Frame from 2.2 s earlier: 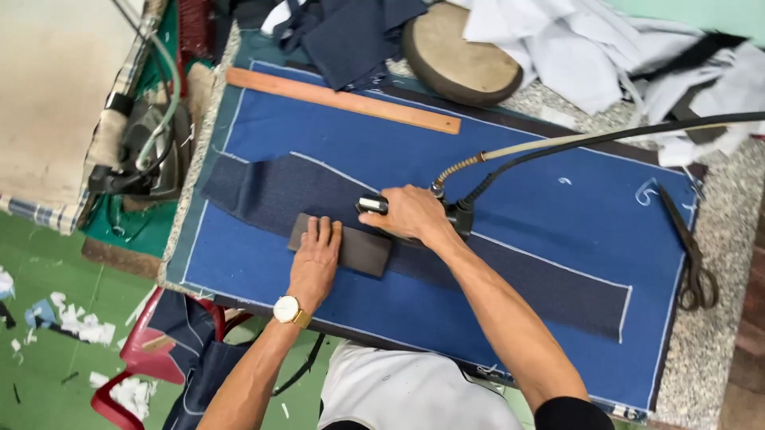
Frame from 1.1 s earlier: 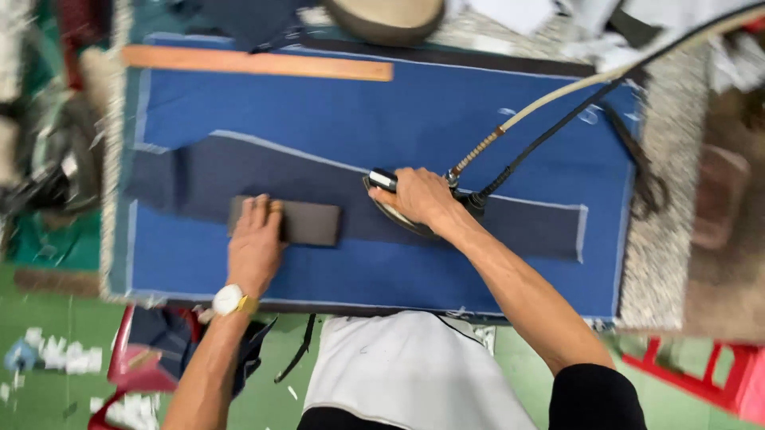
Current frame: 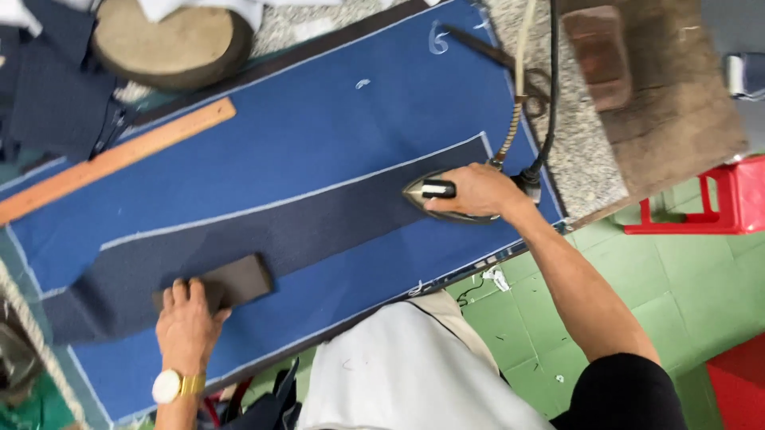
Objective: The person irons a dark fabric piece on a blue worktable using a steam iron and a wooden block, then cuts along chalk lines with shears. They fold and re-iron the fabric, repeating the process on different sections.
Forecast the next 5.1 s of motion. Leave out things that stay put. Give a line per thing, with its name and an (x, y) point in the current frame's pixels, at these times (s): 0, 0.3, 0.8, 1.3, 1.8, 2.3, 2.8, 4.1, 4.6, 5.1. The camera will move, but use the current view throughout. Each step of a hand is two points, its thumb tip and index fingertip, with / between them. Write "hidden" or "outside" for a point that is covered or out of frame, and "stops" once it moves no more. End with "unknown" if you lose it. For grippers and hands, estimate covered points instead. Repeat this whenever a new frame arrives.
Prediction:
steam iron with black handle: (469, 196) (358, 238) (322, 242) (462, 183) (504, 167) (386, 229) (280, 265) (470, 193) (508, 163) (501, 140)
dark wooden block: (214, 288) (213, 291) (211, 291) (214, 294) (217, 293) (216, 293) (148, 306) (324, 256) (409, 229) (482, 204)
left hand: (227, 314)/(194, 285) (228, 314)/(195, 285) (229, 316)/(195, 284) (204, 311)/(204, 293) (209, 292)/(201, 279) (224, 318)/(199, 272) (160, 335)/(113, 306) (323, 286)/(308, 241) (405, 256)/(409, 219) (478, 229)/(484, 194)
right hand: (428, 205)/(440, 197) (305, 271)/(327, 249) (269, 262)/(295, 245) (434, 164)/(458, 168) (482, 141)/(514, 158) (348, 253)/(372, 240) (233, 317)/(258, 289) (433, 224)/(445, 213) (470, 180)/(481, 172) (461, 167)/(472, 156)

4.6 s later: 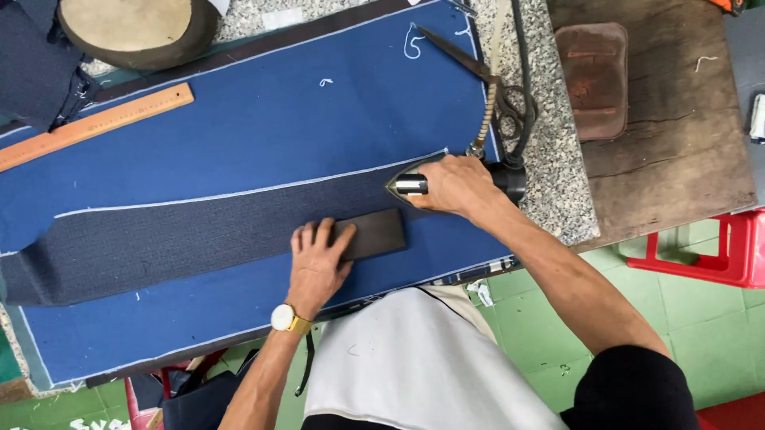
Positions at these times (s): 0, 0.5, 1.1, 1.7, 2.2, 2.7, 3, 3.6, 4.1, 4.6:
steam iron with black handle: (457, 184) (449, 159) (350, 186) (128, 230) (75, 224) (207, 228) (304, 202) (418, 157) (314, 195) (125, 238)
dark wooden block: (354, 238) (435, 222) stops
left hand: (347, 264)/(353, 228) (427, 247)/(435, 212) (197, 294)/(182, 289) (195, 293)/(180, 287) (199, 295)/(181, 288) (189, 296)/(172, 290) (196, 295)/(178, 289) stops
right hand: (414, 198)/(429, 190) (403, 182)/(419, 172) (306, 213)/(329, 189) (76, 268)/(110, 243) (10, 262)/(56, 233) (151, 265)/(181, 243) (257, 240)/(279, 221) (373, 177)/(387, 171) (272, 226)/(301, 204) (60, 273)/(103, 243)

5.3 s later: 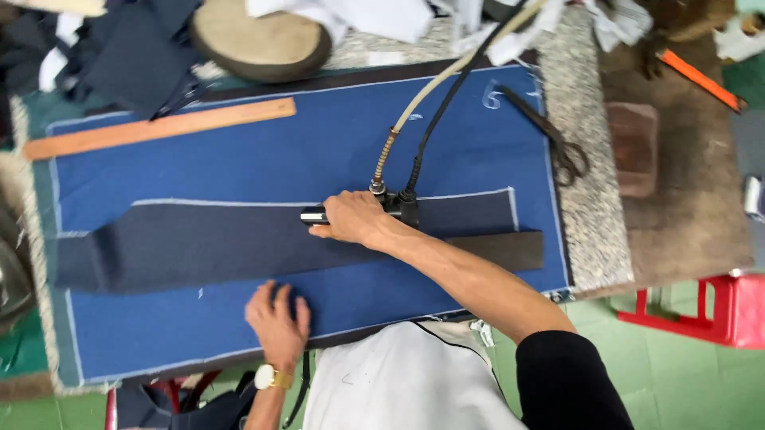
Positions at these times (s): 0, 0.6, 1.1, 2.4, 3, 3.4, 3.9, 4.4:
steam iron with black handle: (363, 215) (517, 203) (519, 198) (670, 264) (659, 154) (659, 154) (658, 153) (670, 153)
dark wooden block: (496, 252) (519, 267) (409, 264) (486, 194) (485, 193) (482, 194) (481, 192) (470, 176)
left hand: (299, 300)/(287, 287) (515, 303)/(516, 261) (394, 296)/(410, 259) (473, 213)/(494, 188) (474, 214)/(495, 186) (473, 215)/(493, 188) (473, 214)/(495, 188) (462, 199)/(482, 173)
right hand: (311, 230)/(337, 220) (481, 181)/(500, 176) (483, 178)/(503, 182) (653, 225)/(672, 257) (655, 115)/(664, 142) (637, 155)/(687, 126) (632, 160)/(680, 132) (574, 191)/(586, 178)

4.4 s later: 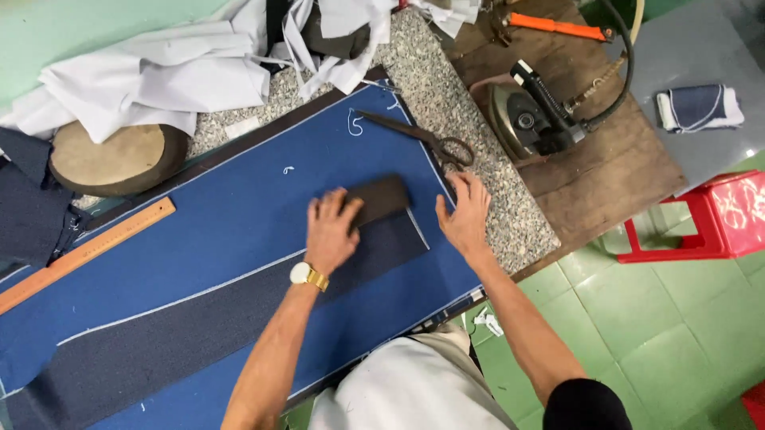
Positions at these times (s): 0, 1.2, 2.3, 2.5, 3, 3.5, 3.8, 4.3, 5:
dark wooden block: (365, 203) (284, 144) stops
narrow folded navy fabric panel: (215, 322) (375, 299) (741, 232) outside (745, 88) hidden hidden hidden hidden
left hand: (355, 231)/(361, 202) (275, 273)/(296, 272) (749, 86)/(748, 82) outside (516, 311)/(520, 325) outside outside outside outside
right hand: (440, 194)/(446, 177) (579, 308)/(572, 309) outside outside (702, 217)/(693, 210) (423, 278)/(413, 271) (334, 315)/(325, 300) (336, 314)/(332, 294) (322, 320)/(317, 305)

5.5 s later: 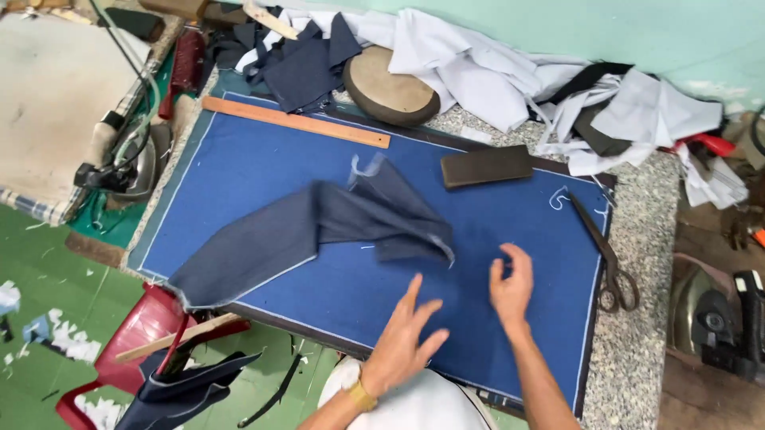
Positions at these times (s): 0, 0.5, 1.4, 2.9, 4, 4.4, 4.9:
navy fabric panel with chalk writing: (323, 221) (323, 221) (352, 214) (351, 242) (359, 153) (371, 212) (358, 228)
left hand: (444, 333)/(440, 305) (295, 284)/(279, 268) (241, 186)/(249, 179) (283, 196)/(297, 176) (147, 119)/(153, 108) (225, 210)/(230, 204) (226, 217)/(227, 204)
right hand: (501, 261)/(502, 248) (470, 227)/(477, 210) (484, 224)/(489, 220) (489, 280)/(492, 277) (596, 254)/(582, 228) (484, 301)/(481, 293) (495, 316)/(501, 309)

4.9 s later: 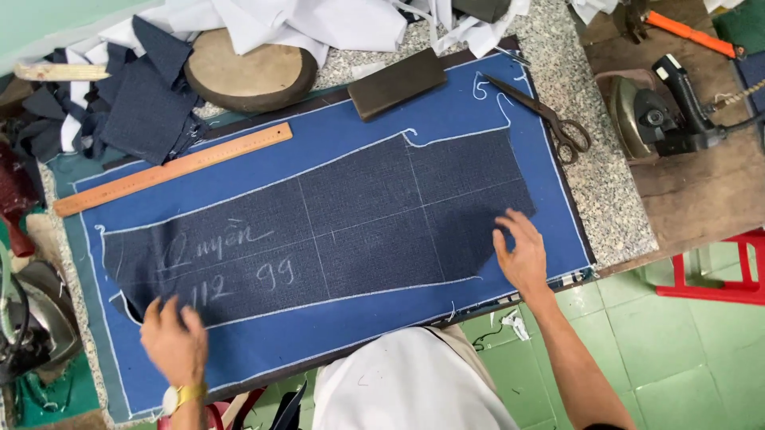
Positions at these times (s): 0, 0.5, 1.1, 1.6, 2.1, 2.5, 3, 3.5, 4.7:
steam iron with black handle: (661, 113) (661, 113) (661, 113) (661, 113) (661, 113) (661, 113) (661, 113) (660, 119) (435, 249)
navy fabric panel with chalk writing: (323, 229) (339, 230) (338, 234) (316, 237) (325, 234) stops
left hand: (185, 310)/(175, 296) (329, 256)/(313, 236) (145, 288)/(111, 294) (175, 273)/(144, 268) (317, 247)/(297, 226) (317, 246)/(295, 225) (319, 240)/(299, 220) (319, 239)/(298, 221) (306, 246)/(288, 227)
right hand: (496, 232)/(496, 221) (477, 206)/(505, 184) (480, 205)/(508, 181) (466, 205)/(490, 183) (468, 209)/(477, 185) (533, 148)/(552, 121) (643, 91)/(679, 60) (656, 98)/(686, 88) (384, 260)/(403, 235)

